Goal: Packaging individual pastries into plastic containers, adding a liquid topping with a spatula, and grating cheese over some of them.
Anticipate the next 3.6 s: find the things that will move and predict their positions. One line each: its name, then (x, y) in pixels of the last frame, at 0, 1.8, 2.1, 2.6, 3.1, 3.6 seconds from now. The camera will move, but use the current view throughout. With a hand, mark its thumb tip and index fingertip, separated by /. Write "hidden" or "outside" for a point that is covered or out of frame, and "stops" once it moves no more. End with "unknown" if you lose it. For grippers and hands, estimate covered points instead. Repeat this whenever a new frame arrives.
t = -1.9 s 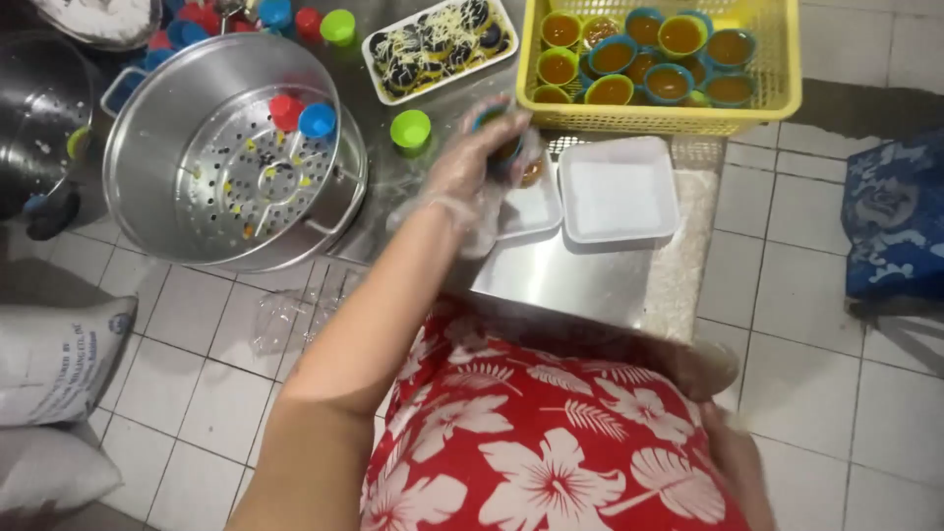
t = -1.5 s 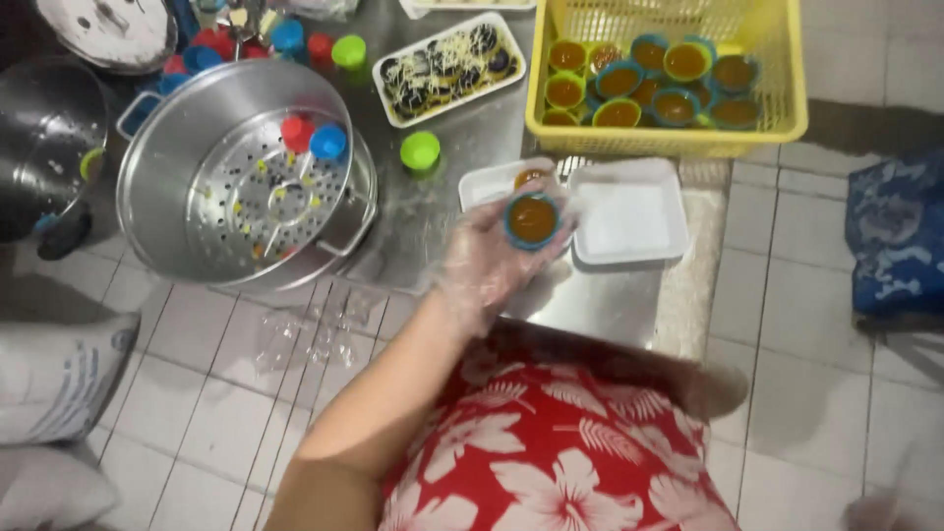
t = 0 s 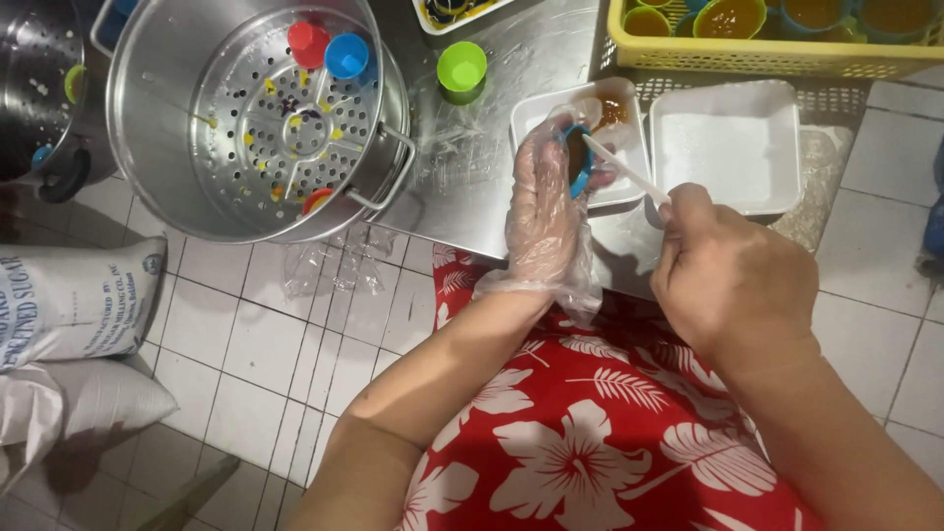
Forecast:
blue plastic mold cup: (577, 159) (559, 172) (537, 169) (534, 159) (485, 143) (470, 67)
white plastic spatula: (625, 170) (603, 186) (658, 189) (537, 176) (613, 68) (548, 99)
round brown pastry: (575, 158) (556, 179) (541, 167) (554, 142) (566, 118) (561, 123)
left hand: (552, 150)/(566, 118) (564, 150)/(569, 135) (541, 152)/(551, 137) (542, 147)/(546, 120) (461, 116)/(484, 117) (446, 44)/(438, 22)
right hand: (681, 239)/(679, 225) (706, 231)/(669, 208) (676, 211)/(652, 206) (548, 196)/(548, 159) (568, 134)/(581, 118) (583, 122)/(579, 112)

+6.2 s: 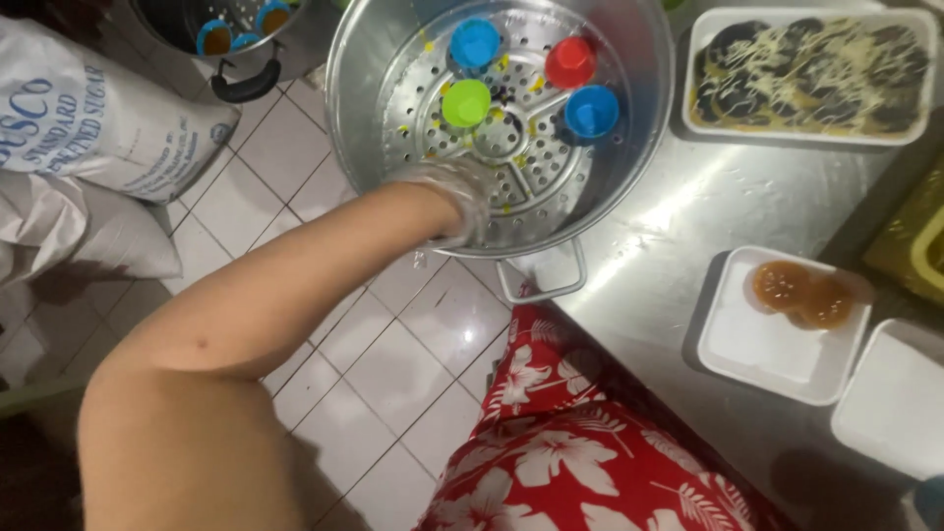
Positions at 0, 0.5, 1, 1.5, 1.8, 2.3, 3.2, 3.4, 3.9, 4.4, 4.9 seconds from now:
blue plastic mold cup: hidden hidden (942, 503) (733, 332) (758, 347) (803, 413) (806, 401) (807, 391) (796, 422) (766, 396) (788, 417)
white plastic spatula: hidden hidden hidden (838, 350) (798, 368) (813, 400) (811, 397) (828, 407) (795, 419) (833, 440) (794, 414)
round brown pastry: hidden hidden outside (731, 331) (755, 346) (798, 412) (802, 399) (802, 389) (780, 397) (761, 404) (781, 420)
left hand: (468, 218)/(461, 193) outside/(661, 14) unknown

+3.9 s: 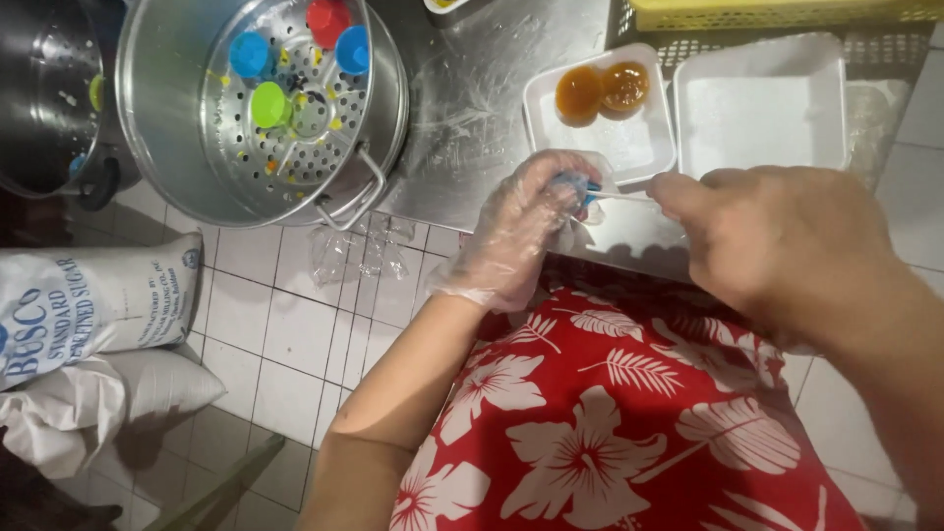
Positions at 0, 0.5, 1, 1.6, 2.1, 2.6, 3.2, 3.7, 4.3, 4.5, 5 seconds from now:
blue plastic mold cup: (575, 190) (558, 187) (570, 191) (551, 166) (543, 149) (551, 156) (567, 163) (520, 103) (537, 88) (534, 101) (525, 104)
white plastic spatula: (619, 196) (647, 193) (594, 189) (595, 175) (610, 165) (615, 197) (626, 171) (626, 75) (563, 79) (565, 57) (627, 44)
round brown pastry: (554, 178) (558, 194) (566, 196) (538, 169) (547, 178) (555, 186) (578, 187) (627, 117) stops
left hand: (580, 189)/(590, 176) (559, 189)/(567, 159) (569, 172)/(579, 154) (531, 153)/(560, 131) (534, 153)/(562, 118) (555, 161)/(566, 136) (555, 168)/(569, 144) (551, 105)/(542, 99) (581, 80)/(562, 87) (568, 91)/(557, 95) (562, 94)/(553, 93)
right hand: (706, 236)/(680, 213) (692, 234)/(659, 205) (594, 218)/(592, 188) (587, 194)/(603, 160) (653, 193)/(657, 187) (684, 221)/(667, 217) (595, 211)/(601, 189) (642, 116)/(649, 88) (602, 99)/(607, 83) (603, 106)/(616, 92) (660, 76)/(658, 77)

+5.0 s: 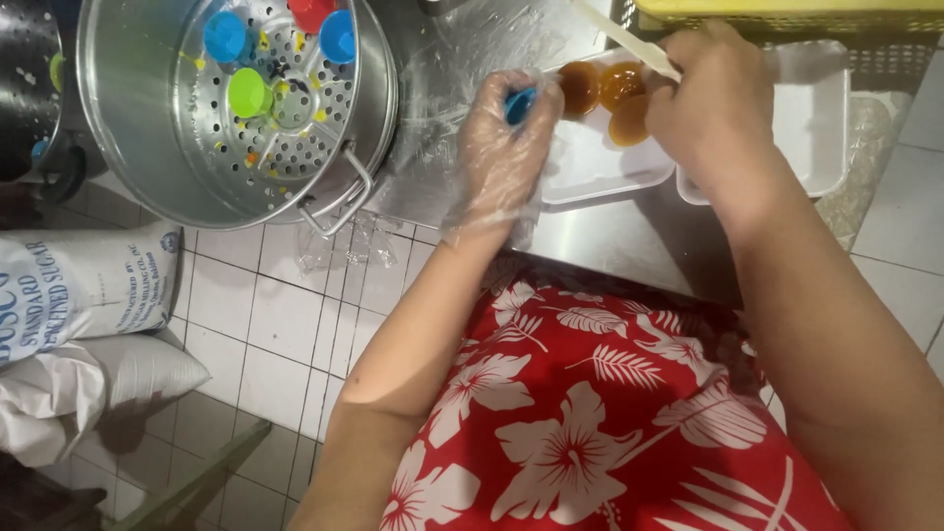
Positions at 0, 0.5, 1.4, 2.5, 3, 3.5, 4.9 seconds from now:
blue plastic mold cup: (519, 105) (586, 148) (544, 130) (522, 150) (231, 56) hidden (274, 43)
green plastic mold cup: hidden hidden hidden hidden hidden outside (538, 126)
white plastic spatula: (627, 40) (618, 47) (620, 51) (626, 81) hidden hidden (576, 135)
round brown pastry: (630, 121) (621, 129) (628, 113) (615, 108) stops
round brown pastry: hidden hidden hidden hidden hidden outside (536, 133)
left hand: (559, 96)/(549, 93) (610, 112)/(598, 110) (568, 104)/(552, 115) (503, 99)/(526, 105) (126, 7)/(162, 26) (208, 34)/outside (519, 128)/(525, 93)
right hand: (660, 75)/(658, 75) (643, 84)/(645, 64) (672, 96)/(638, 41) (699, 102)/(680, 32) unknown

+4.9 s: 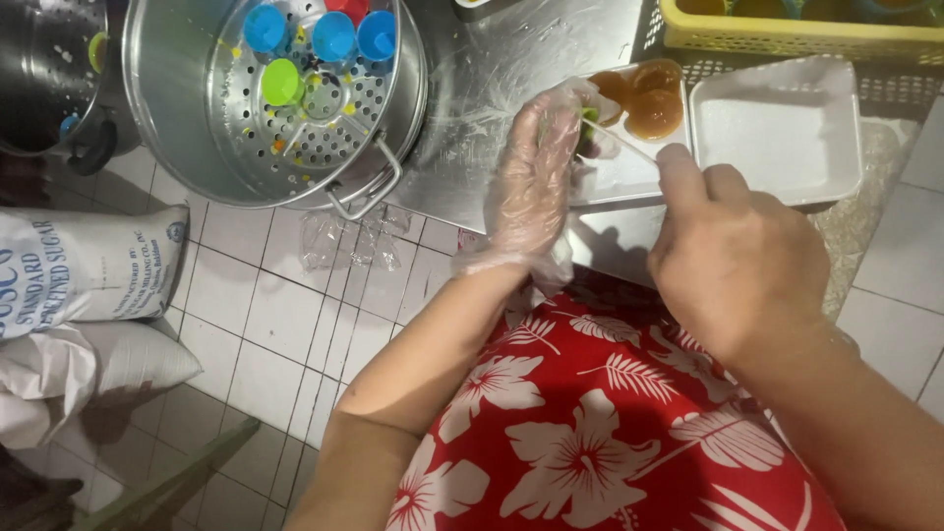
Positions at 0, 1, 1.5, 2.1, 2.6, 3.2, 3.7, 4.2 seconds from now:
green plastic mold cup: (587, 130) (562, 150) (565, 162) (566, 181) (554, 179) (516, 154) (270, 45) (319, 91)
white plastic spatula: (621, 142) (609, 183) (576, 184) (570, 196) (549, 265) (712, 118) (567, 118) hidden
round brown pastry: (584, 136) hidden hidden hidden (552, 212) (597, 147) (613, 124) (615, 123)
left hand: (568, 130)/(577, 97) (577, 141)/(580, 123) (575, 180)/(571, 145) (560, 167)/(567, 147) (545, 154)/(561, 156) (489, 111)/(497, 122) (276, 49)/(248, 22) (208, 134)/outside
right hand: (697, 221)/(678, 185) (718, 243)/(664, 200) (585, 218)/(581, 166) (587, 211)/(589, 183) (566, 238)/(579, 213) (624, 160)/(635, 124) (641, 134)/(596, 98) outside

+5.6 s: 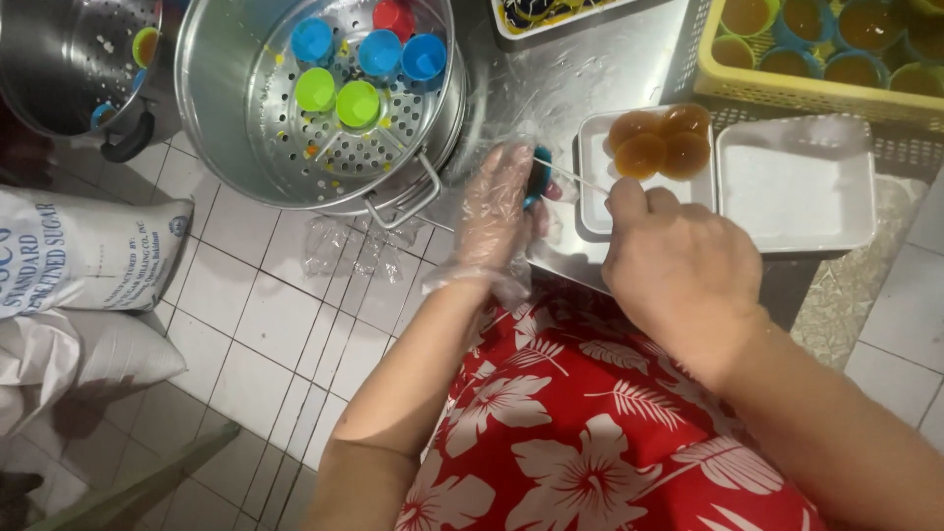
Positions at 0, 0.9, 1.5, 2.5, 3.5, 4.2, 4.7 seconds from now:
blue plastic mold cup: (537, 177) (547, 194) (534, 181) (540, 191) (542, 192) (553, 197) (549, 184)
white plastic spatula: (572, 177) (586, 213) (605, 204) (661, 233) (558, 213) (551, 253) (536, 287)
round brown pastry: hidden (542, 193) hidden (546, 207) hidden (558, 226) (556, 207)
left hand: (525, 152)/(543, 156) (542, 155)/(566, 176) (550, 173)/(557, 170) (555, 190)/(564, 183) (544, 185)/(556, 164) (549, 180)/(559, 158) (553, 167)/(566, 153)
right hand: (648, 230)/(638, 217) (678, 263)/(652, 231) (670, 255)/(666, 244) (655, 249)/(641, 240) (569, 232)/(567, 200) (555, 218)/(561, 198) (545, 223)/(557, 211)

